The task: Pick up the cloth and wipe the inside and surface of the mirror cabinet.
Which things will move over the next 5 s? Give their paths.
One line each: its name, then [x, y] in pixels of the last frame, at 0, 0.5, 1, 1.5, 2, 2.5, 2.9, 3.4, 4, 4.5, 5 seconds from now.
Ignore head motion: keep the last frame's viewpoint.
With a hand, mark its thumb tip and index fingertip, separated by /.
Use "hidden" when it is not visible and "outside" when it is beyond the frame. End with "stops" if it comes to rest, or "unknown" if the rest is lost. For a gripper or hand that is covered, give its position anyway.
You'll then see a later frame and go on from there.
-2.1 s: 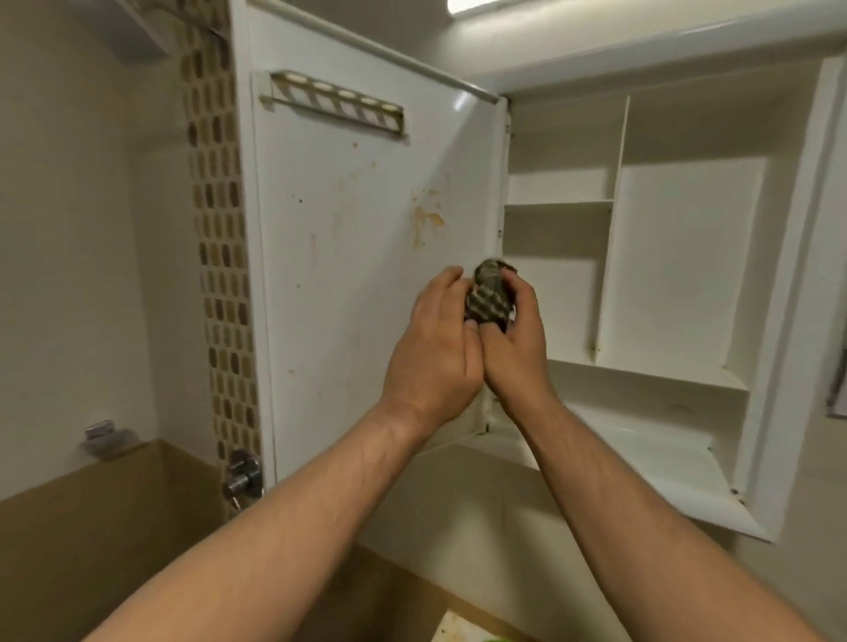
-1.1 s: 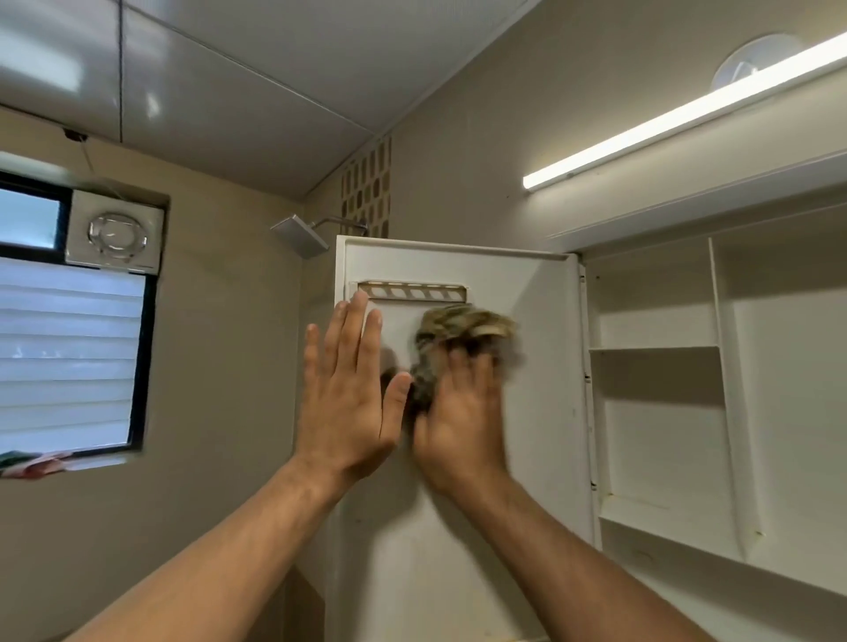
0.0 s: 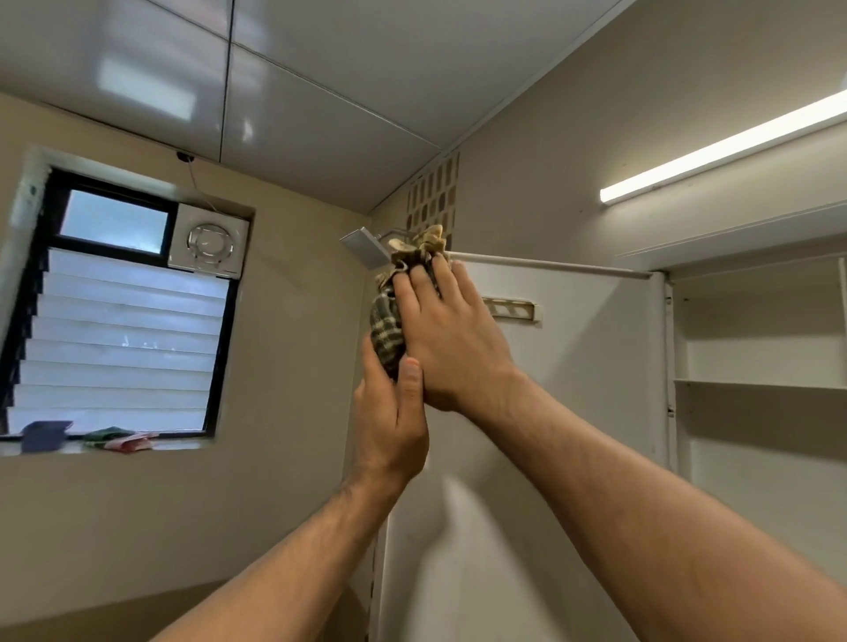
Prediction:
green checked cloth: [401, 291] [563, 300] [630, 354] [624, 415] [614, 511] outside outside outside outside [553, 617] [507, 553]
white mirrored cabinet door: [523, 463] [527, 467] [523, 476] [524, 467] [519, 448] [513, 432] [508, 433] [506, 434] [510, 434] [512, 435] [518, 434]
left hand: [413, 354]/[392, 319] [446, 360]/[400, 312] [561, 388]/[540, 319] [505, 437]/[490, 368] [472, 517]/[469, 438] [463, 521]/[466, 450] [466, 530]/[469, 463] [467, 526]/[468, 471] [464, 527]/[465, 480] [462, 522]/[461, 472] [418, 536]/[394, 459]
right hand: [389, 336]/[404, 279] [525, 332]/[580, 294] [606, 386]/[648, 332] [608, 456]/[642, 408] [595, 547]/[639, 491] outside outside outside outside outside/[567, 589] [452, 562]/[522, 511]

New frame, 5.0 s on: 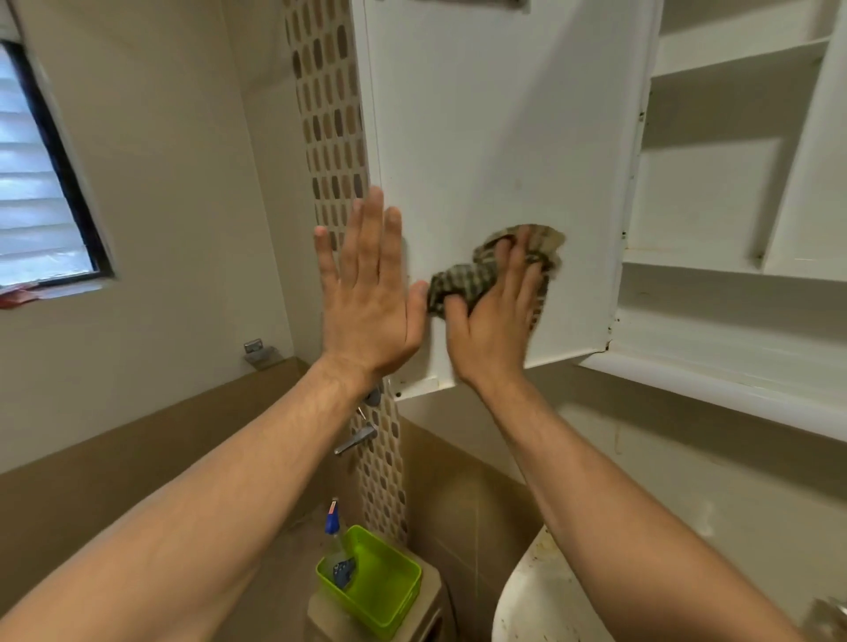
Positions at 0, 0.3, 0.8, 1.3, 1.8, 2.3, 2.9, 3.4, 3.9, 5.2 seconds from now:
green checked cloth: [495, 274] [437, 355] [436, 362] [415, 228] [592, 357] [452, 400] [442, 392] [385, 101] [418, 202] [527, 392]
white mirrored cabinet door: [503, 159] [501, 164] [499, 156] [500, 158] [505, 167] [497, 160] [485, 151] [491, 165] [498, 165] [594, 174]
left hand: [416, 276]/[380, 205] [400, 287]/[369, 219] [401, 232]/[360, 167] [383, 277]/[350, 215] [398, 292]/[371, 225] [419, 296]/[370, 237] [414, 293]/[370, 236] [346, 90]/[348, 60] [385, 152]/[405, 146] [585, 280]/[519, 208]
right hand: [448, 292]/[504, 238] [406, 400]/[420, 334] [408, 401]/[402, 340] [380, 261]/[402, 193] [589, 397]/[596, 337] [469, 426]/[453, 385] [456, 410]/[450, 384] [373, 132]/[370, 48] [443, 237]/[416, 164] [526, 439]/[561, 354]

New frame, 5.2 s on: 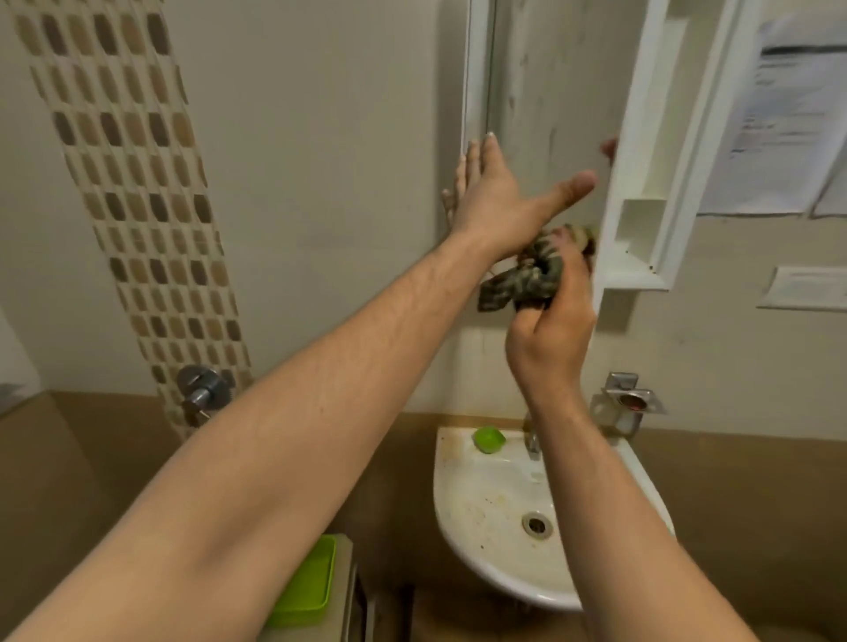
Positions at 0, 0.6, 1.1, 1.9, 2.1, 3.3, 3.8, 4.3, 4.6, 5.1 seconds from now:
green checked cloth: [532, 271] [532, 167] [458, 26] outside outside outside [602, 5] outside [511, 8] [485, 26]
left hand: [588, 173]/[482, 136] [502, 182]/[461, 143] [475, 122]/[444, 68] outside outside [523, 36]/outside [524, 38]/outside [519, 51]/outside [478, 30]/outside [427, 35]/[443, 30]
right hand: [539, 305]/[556, 236] [536, 191]/[545, 144] [453, 45]/outside outside outside [529, 18]/outside [572, 18]/outside outside [488, 50]/[491, 16] [454, 70]/[461, 7]

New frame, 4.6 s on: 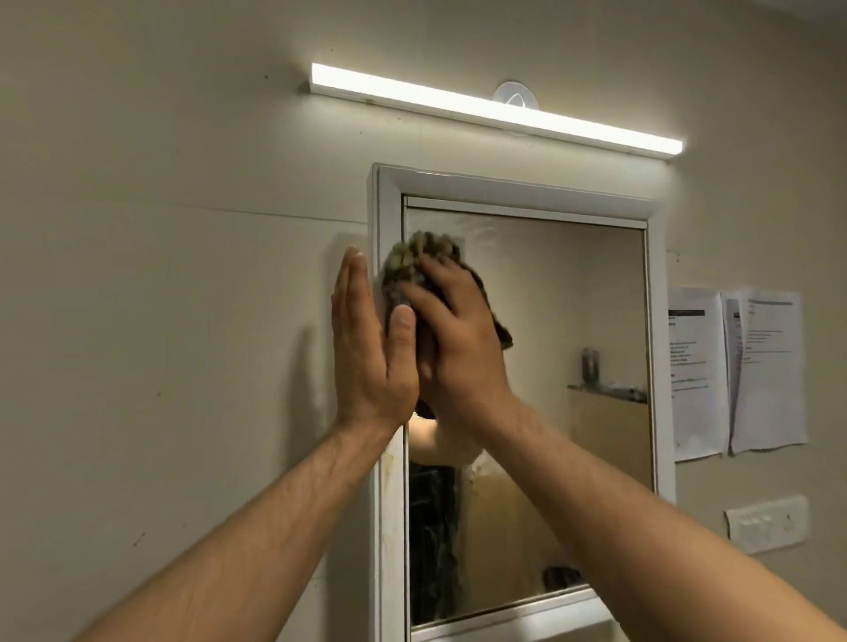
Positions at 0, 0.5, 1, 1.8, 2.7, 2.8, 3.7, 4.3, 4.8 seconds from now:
green checked cloth: [434, 277] [403, 294] [411, 390] [465, 507] [487, 365] [484, 294] [453, 282] [609, 280] [431, 252]
left hand: [401, 304]/[365, 254] [321, 304]/[342, 292] [380, 404]/[359, 358] [414, 472]/[397, 419] [496, 380]/[482, 337] [467, 343]/[450, 298] [456, 305]/[423, 235] [481, 332]/[467, 256] [481, 332]/[452, 253]
right hand: [407, 319]/[408, 282] [360, 340]/[369, 271] [374, 455]/[368, 394] [482, 498]/[482, 479] [431, 424]/[490, 356] [448, 331]/[511, 279] [463, 308]/[464, 254] [593, 287]/[618, 244] [412, 305]/[392, 247]

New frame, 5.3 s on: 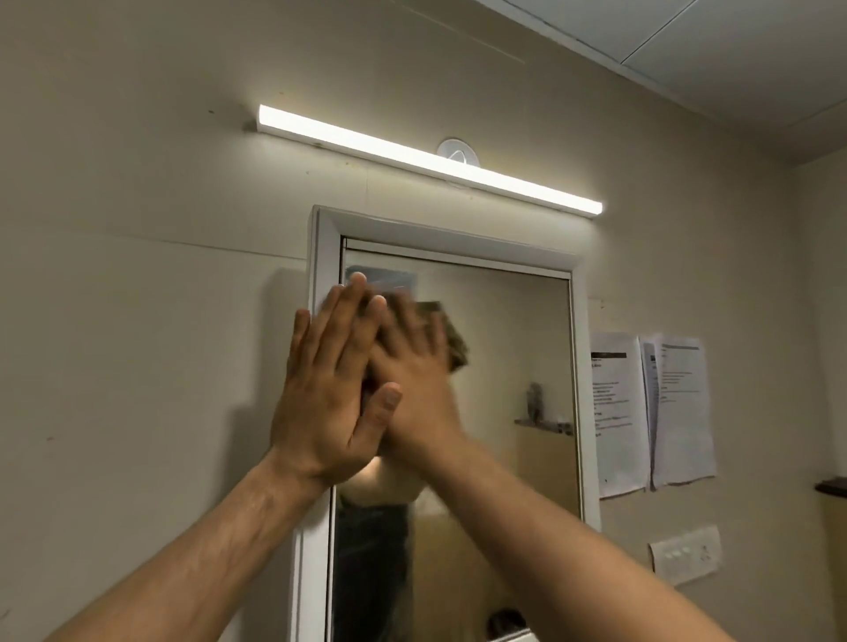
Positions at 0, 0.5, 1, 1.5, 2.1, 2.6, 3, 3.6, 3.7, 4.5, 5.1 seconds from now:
green checked cloth: [423, 332] [494, 395] [563, 465] [563, 550] [474, 632] outside [529, 631] [581, 597] [583, 558] outside outside
left hand: [397, 367]/[376, 293] [401, 425]/[381, 348] [403, 493]/[382, 415] [405, 591]/[398, 499] [387, 606]/[372, 510] [445, 637]/[418, 531] [509, 638]/[485, 539] [565, 607]/[543, 522] [563, 582]/[541, 501] [509, 573]/[492, 485] outside/[377, 608]
right hand: [349, 369]/[355, 301] [461, 399]/[497, 352] [544, 463]/[583, 441] [543, 566]/[577, 525] outside/[486, 579] outside outside/[545, 605] outside/[591, 574] [608, 595]/[587, 529] outside outside

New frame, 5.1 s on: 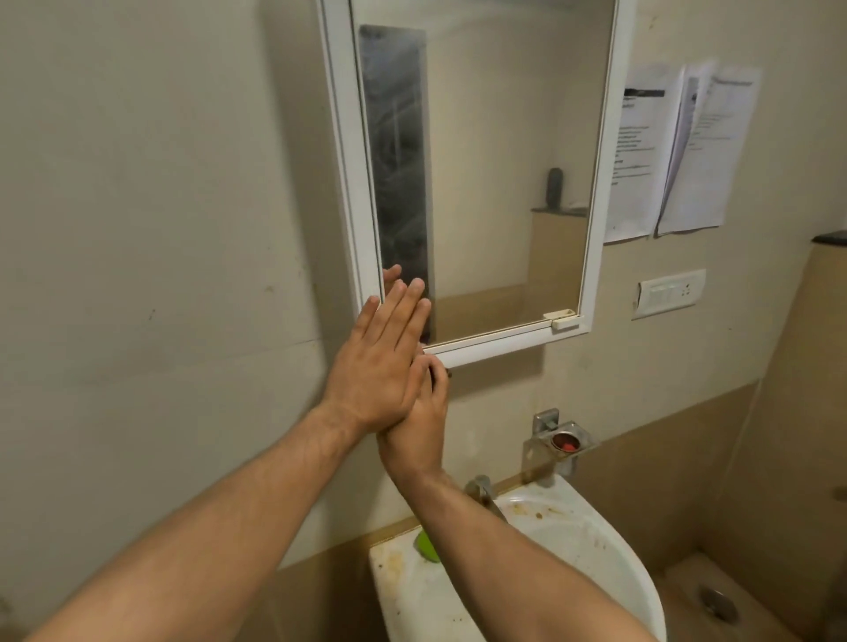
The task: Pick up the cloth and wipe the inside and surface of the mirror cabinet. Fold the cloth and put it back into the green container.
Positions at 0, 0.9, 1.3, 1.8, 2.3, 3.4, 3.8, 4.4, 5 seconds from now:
green checked cloth: [467, 425] [428, 556] outside outside outside outside outside outside outside
left hand: [426, 350]/[419, 296] [381, 563]/[391, 563] outside outside outside outside outside outside outside
right hand: [384, 387]/[409, 342] [409, 560]/[426, 554] outside outside outside outside outside outside outside

